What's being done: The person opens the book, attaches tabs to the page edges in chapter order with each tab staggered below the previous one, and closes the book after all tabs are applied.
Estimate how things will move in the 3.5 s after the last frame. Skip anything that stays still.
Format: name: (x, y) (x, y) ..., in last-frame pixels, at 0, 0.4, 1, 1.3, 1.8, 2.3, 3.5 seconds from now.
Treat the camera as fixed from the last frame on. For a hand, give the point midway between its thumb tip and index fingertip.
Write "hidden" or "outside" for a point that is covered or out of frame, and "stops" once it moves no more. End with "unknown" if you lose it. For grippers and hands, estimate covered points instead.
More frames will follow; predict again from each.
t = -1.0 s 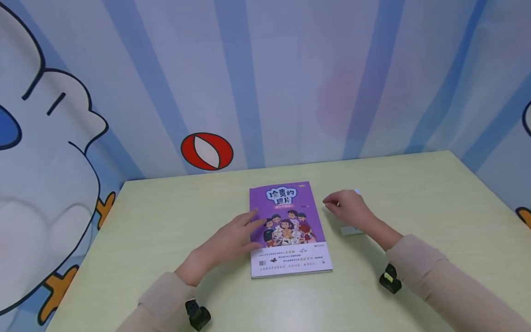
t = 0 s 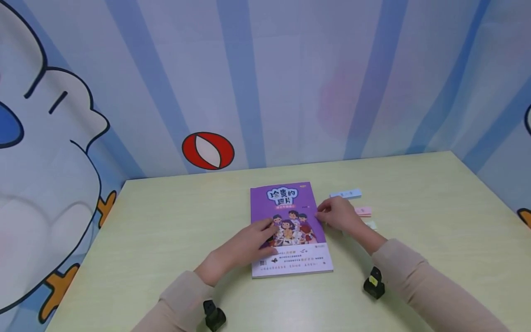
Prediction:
right hand: (312, 209) (312, 209) (312, 208) (312, 206) (312, 202) (309, 198) (300, 190)

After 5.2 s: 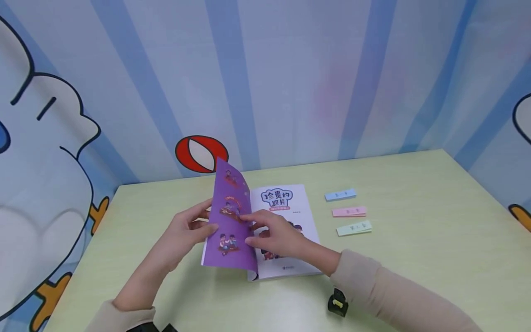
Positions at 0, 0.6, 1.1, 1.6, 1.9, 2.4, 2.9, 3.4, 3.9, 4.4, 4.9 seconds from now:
purple children's book: (265, 230) (252, 230) stops
left hand: (220, 209) (193, 222) (190, 233) (192, 239) (193, 231) (236, 218) (240, 222) (241, 221) (251, 224) (267, 233) (279, 245)
right hand: (244, 224) (240, 248) (241, 257) (242, 259) (243, 259) (243, 259) (243, 259) (249, 256) (270, 240) (285, 231) (298, 224)

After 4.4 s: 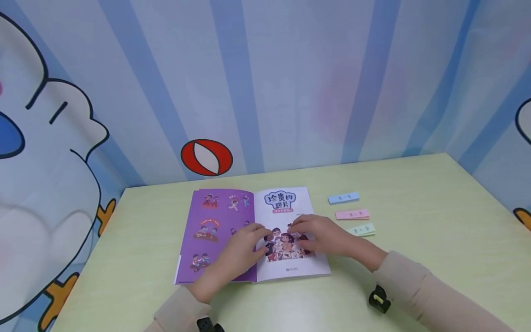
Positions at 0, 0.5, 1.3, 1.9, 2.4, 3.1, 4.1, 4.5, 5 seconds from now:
left hand: (270, 235) (282, 247) (287, 258) (285, 257) stops
right hand: (288, 233) (301, 227) (310, 218) (311, 217) (310, 215) stops

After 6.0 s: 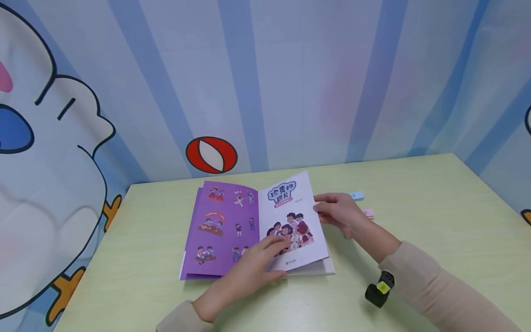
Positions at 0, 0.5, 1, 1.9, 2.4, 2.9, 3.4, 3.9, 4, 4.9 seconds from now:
left hand: (288, 250) (290, 240) (284, 213) (266, 199) (247, 200) (224, 206) (209, 220) (199, 227) (200, 225) (258, 212)
right hand: (309, 199) (299, 192) (283, 188) (263, 195) (248, 210) (238, 230) (243, 252) (247, 262) (247, 264) (250, 274)

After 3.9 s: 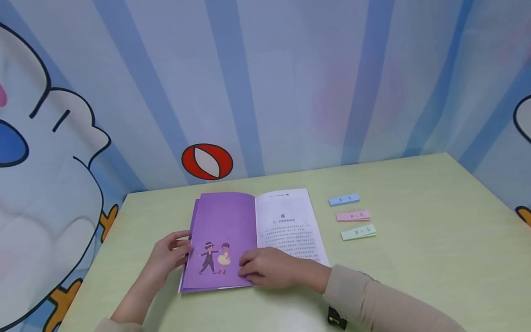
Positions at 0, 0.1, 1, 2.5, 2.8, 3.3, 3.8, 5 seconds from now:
left hand: (196, 233) (197, 231) (255, 217) (257, 221) (258, 223) (258, 221) (258, 218) unknown
right hand: (244, 268) (245, 270) (248, 280) (246, 279) (247, 278) (249, 281) (248, 282) (297, 258)

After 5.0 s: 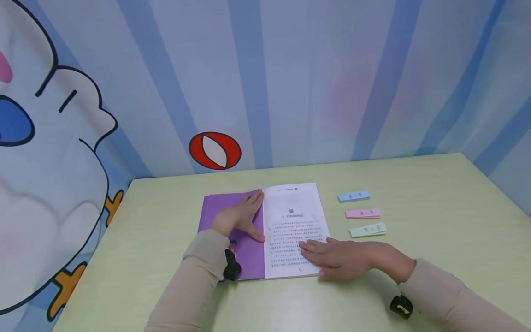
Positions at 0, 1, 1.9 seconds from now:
right hand: (304, 254) (318, 227) (351, 190)

